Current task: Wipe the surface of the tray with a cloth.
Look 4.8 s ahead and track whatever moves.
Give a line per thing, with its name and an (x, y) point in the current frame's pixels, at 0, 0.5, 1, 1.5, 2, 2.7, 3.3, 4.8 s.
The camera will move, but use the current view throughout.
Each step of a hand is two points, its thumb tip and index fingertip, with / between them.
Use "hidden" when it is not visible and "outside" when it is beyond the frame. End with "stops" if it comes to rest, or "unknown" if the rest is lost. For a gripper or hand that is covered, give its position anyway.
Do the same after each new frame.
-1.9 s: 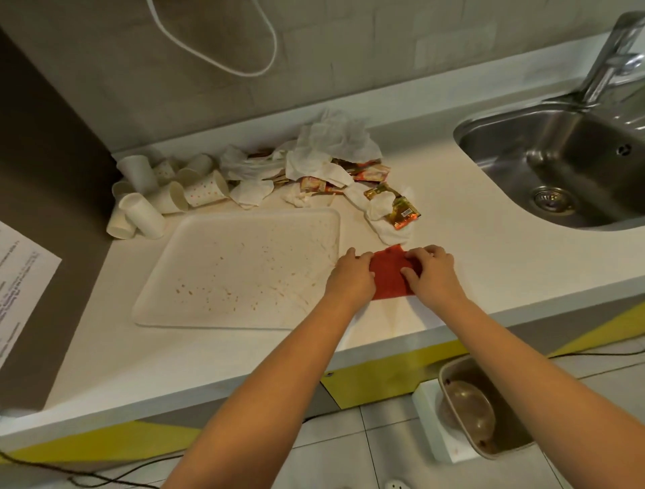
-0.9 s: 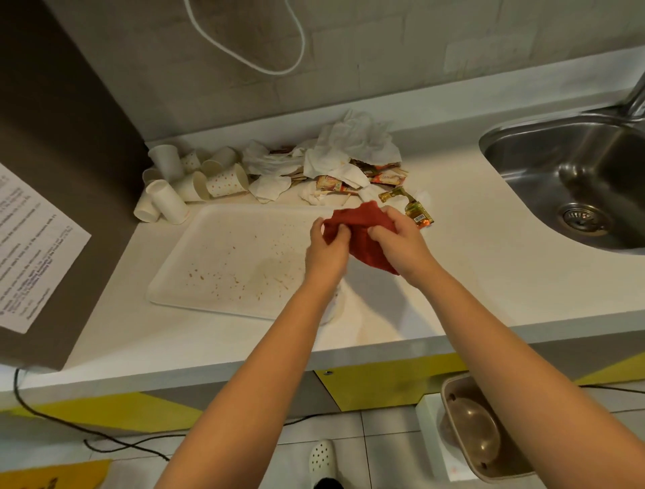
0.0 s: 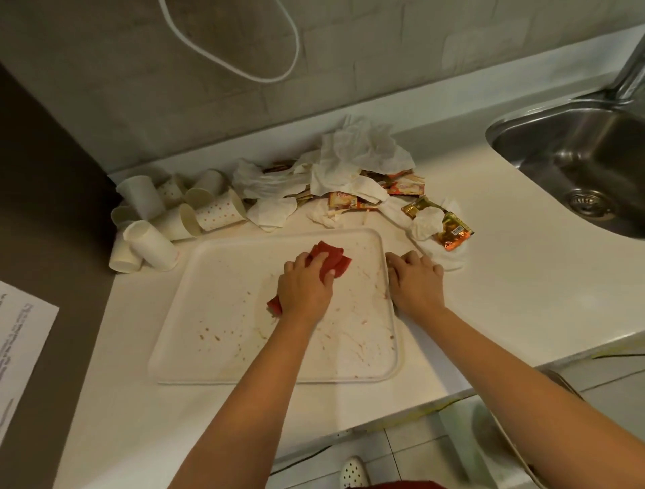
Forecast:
red cloth: (314, 270) (334, 253) (330, 251) (351, 258) (342, 256) (334, 278) (324, 298) (259, 347)
left hand: (328, 268)/(321, 249) (352, 248)/(349, 229) (341, 245)/(342, 225) (344, 253)/(363, 242) (353, 254)/(376, 245) (356, 278)/(380, 266) (359, 289)/(359, 269) (295, 363)/(297, 354)
right hand: (392, 262)/(387, 253) (385, 260)/(381, 257) (384, 260)/(382, 242) (383, 259)/(382, 240) (385, 258)/(384, 238) (387, 256)/(385, 238) (383, 259)/(383, 239) (376, 276)/(383, 244)

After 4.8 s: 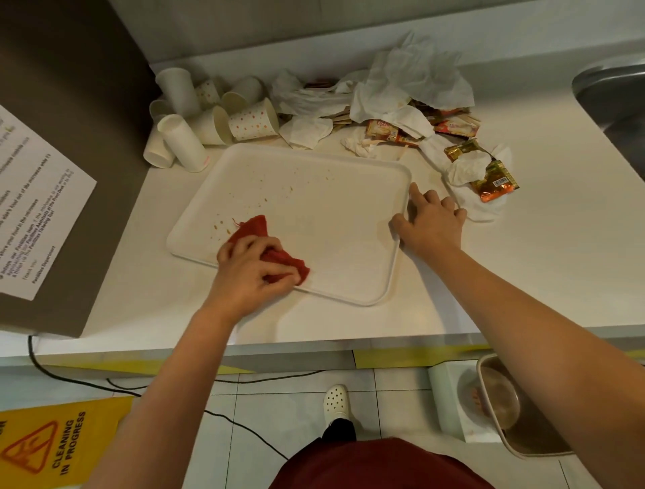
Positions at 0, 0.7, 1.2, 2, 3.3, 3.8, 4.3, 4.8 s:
red cloth: (266, 254) (340, 250) (237, 230) (304, 205) (289, 185) (311, 187) (260, 192) (286, 192)
left hand: (298, 275)/(302, 272) (382, 260)/(383, 248) (275, 214)/(266, 211) (338, 188)/(335, 178) (310, 160)/(306, 158) (338, 169)/(335, 164) (276, 168)/(271, 165) (285, 169)/(273, 157)
right hand: (398, 216)/(414, 185) (401, 211)/(413, 185) (402, 212)/(415, 185) (408, 198)/(413, 190) (380, 167)/(382, 157) (379, 172)/(385, 159) (381, 172)/(385, 160) (351, 164)/(360, 158)

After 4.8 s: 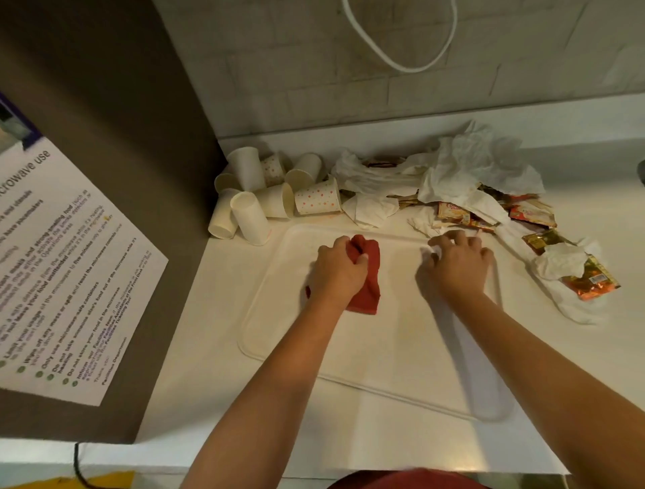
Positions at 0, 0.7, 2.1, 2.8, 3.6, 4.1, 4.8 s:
red cloth: (361, 275) (330, 269) (324, 271) (317, 291) (315, 326) (291, 328) (358, 311)
left hand: (364, 253)/(347, 237) (266, 269)/(266, 263) (263, 274)/(267, 266) (262, 275)/(267, 268) (238, 325)/(245, 320) (241, 326)/(250, 330) (232, 327)/(238, 323)
right hand: (431, 249)/(436, 241) (332, 250)/(335, 230) (306, 260)/(294, 257) (295, 297)/(278, 300) (298, 341)/(276, 343) (273, 344)/(242, 347) (345, 297)/(328, 281)

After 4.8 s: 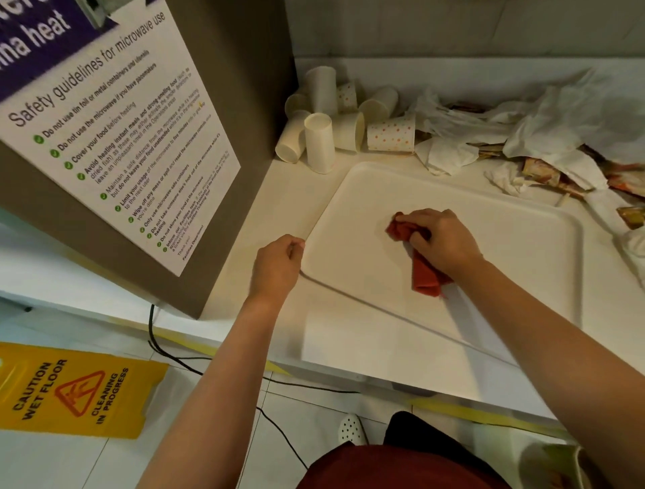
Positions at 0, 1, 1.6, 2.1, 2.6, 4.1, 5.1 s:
red cloth: (421, 254) (473, 270) (447, 301) (533, 277) (455, 304) (385, 274) (436, 300)
left hand: (297, 243)/(301, 242) (298, 268)/(301, 256) (299, 268)/(299, 256) (298, 269)/(297, 256) (299, 269)/(298, 255) (327, 280)/(311, 267) (305, 276)/(303, 264)
right hand: (412, 237)/(395, 220) (445, 252)/(428, 244) (414, 306)/(388, 306) (508, 261)/(489, 261) (409, 298)/(390, 295) (353, 271)/(336, 250) (414, 296)/(377, 296)

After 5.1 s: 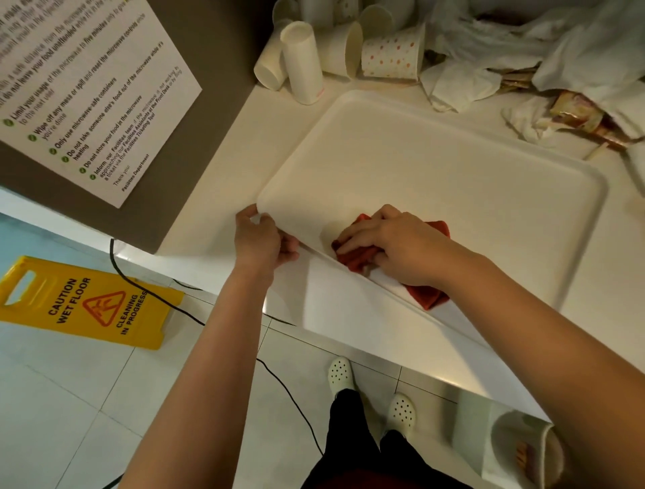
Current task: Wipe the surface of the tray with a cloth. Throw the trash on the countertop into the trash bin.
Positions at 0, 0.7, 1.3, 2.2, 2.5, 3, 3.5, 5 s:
red cloth: (395, 258) (464, 267) (479, 227) (586, 210) outside (631, 326) stops
white plastic tray: (435, 212) (426, 221) (429, 219) (429, 219) (429, 219) (429, 219) (429, 219) (345, 237)
left hand: (263, 218)/(263, 205) (262, 223)/(264, 211) (310, 198)/(286, 181) (581, 209)/(578, 215) outside/(634, 296) (627, 357)/outside (438, 192)/(450, 173) (193, 230)/(195, 205)
right hand: (374, 251)/(332, 247) (469, 287)/(435, 295) (498, 212)/(495, 192) outside outside outside (629, 252)/outside (497, 219)/(499, 218)

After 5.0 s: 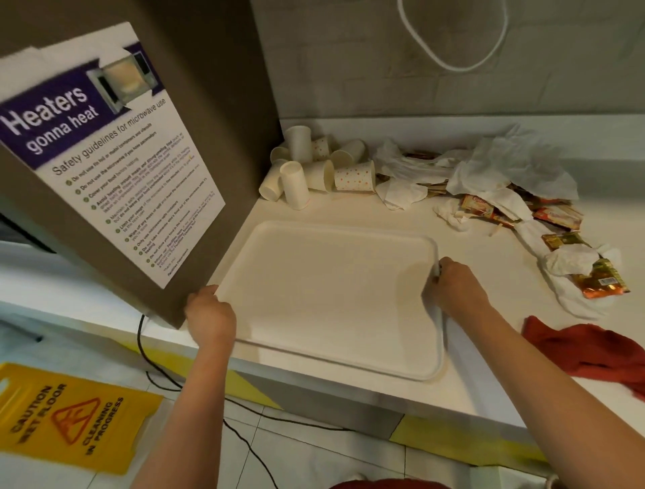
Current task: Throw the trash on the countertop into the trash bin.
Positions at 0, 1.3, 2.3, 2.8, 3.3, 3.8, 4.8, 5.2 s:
white plastic tray: (333, 295) (300, 287) (302, 291) (299, 292) (300, 290) (301, 288) (285, 285) (285, 285)
left hand: (210, 307)/(210, 288) (259, 344)/(264, 333) (203, 317)/(200, 311) (197, 327)/(186, 320) (199, 324)/(191, 319) (202, 319)/(193, 309) (316, 263)/(320, 251) (445, 262)/(450, 251)
right hand: (435, 276)/(438, 275) (409, 278)/(409, 276) (410, 280)/(410, 277) (406, 280)/(407, 278) (410, 279)/(408, 277) (411, 276)/(408, 273) (396, 272)/(400, 257) (507, 274)/(509, 255)

